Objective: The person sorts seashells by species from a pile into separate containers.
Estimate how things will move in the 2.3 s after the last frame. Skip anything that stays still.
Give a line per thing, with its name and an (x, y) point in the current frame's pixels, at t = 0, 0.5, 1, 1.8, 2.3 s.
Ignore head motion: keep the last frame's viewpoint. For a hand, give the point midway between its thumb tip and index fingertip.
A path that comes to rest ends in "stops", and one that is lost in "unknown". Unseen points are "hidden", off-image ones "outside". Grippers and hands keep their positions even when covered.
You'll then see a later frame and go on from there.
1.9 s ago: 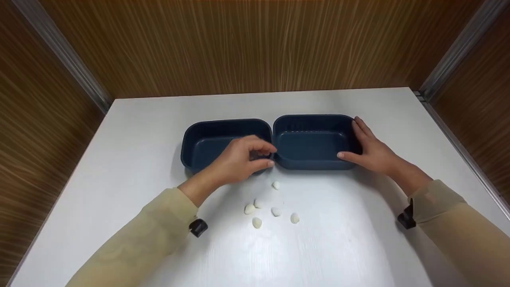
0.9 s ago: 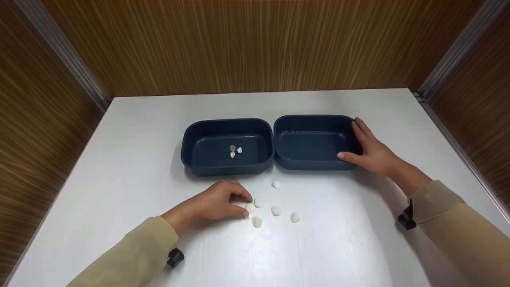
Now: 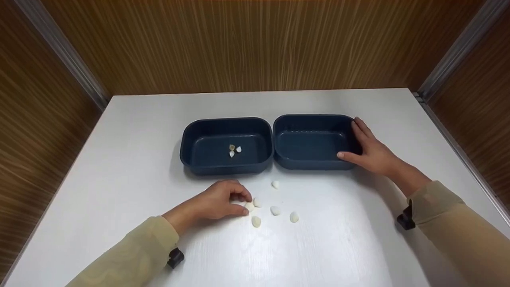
white clam shell: (249, 206) (249, 206) (249, 206) (247, 202) (246, 193)
left hand: (253, 206) (253, 206) (252, 205) (250, 202) (250, 194)

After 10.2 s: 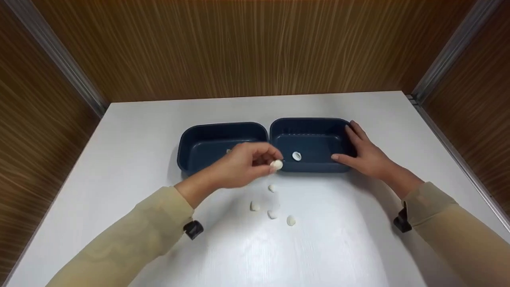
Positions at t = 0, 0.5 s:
white clam shell: (277, 165) (294, 139)
left hand: (283, 165) (299, 138)

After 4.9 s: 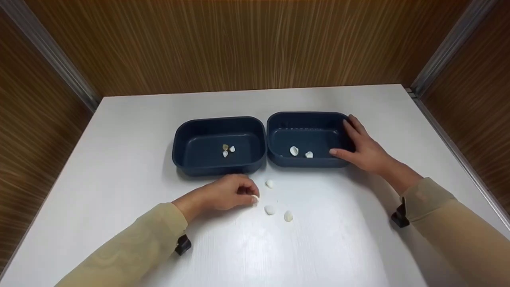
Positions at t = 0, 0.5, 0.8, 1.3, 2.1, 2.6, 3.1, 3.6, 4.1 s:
white clam shell: (255, 199) (253, 200) (253, 200) (255, 199) (255, 193) (251, 196) (254, 184) (272, 152) (289, 129)
left hand: (261, 198) (259, 201) (259, 201) (260, 199) (260, 191) (258, 191) (260, 184) (279, 149) (297, 126)

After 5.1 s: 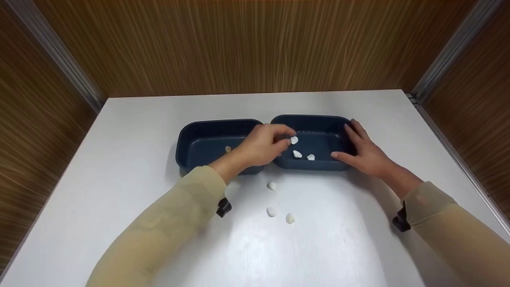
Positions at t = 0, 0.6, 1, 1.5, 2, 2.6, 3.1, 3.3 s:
white clam shell: (271, 212) (271, 212) (271, 212) (271, 212) (272, 212) (270, 209) (276, 196) (283, 179)
left hand: (297, 138) (283, 186) (276, 204) (277, 212) (275, 212) (275, 209) (281, 196) (289, 179)

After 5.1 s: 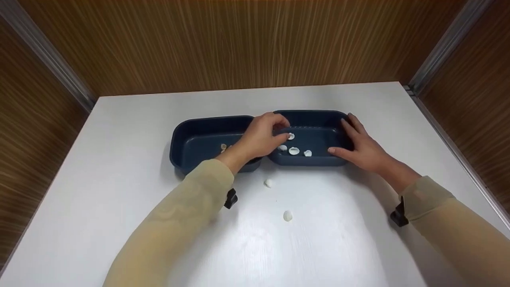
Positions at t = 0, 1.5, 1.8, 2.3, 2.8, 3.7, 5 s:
white clam shell: (288, 215) (288, 215) (288, 215) (288, 216) (286, 214) (294, 152) (292, 143)
left hand: (294, 130) (293, 213) (293, 214) (292, 216) (290, 215) (300, 152) (301, 128)

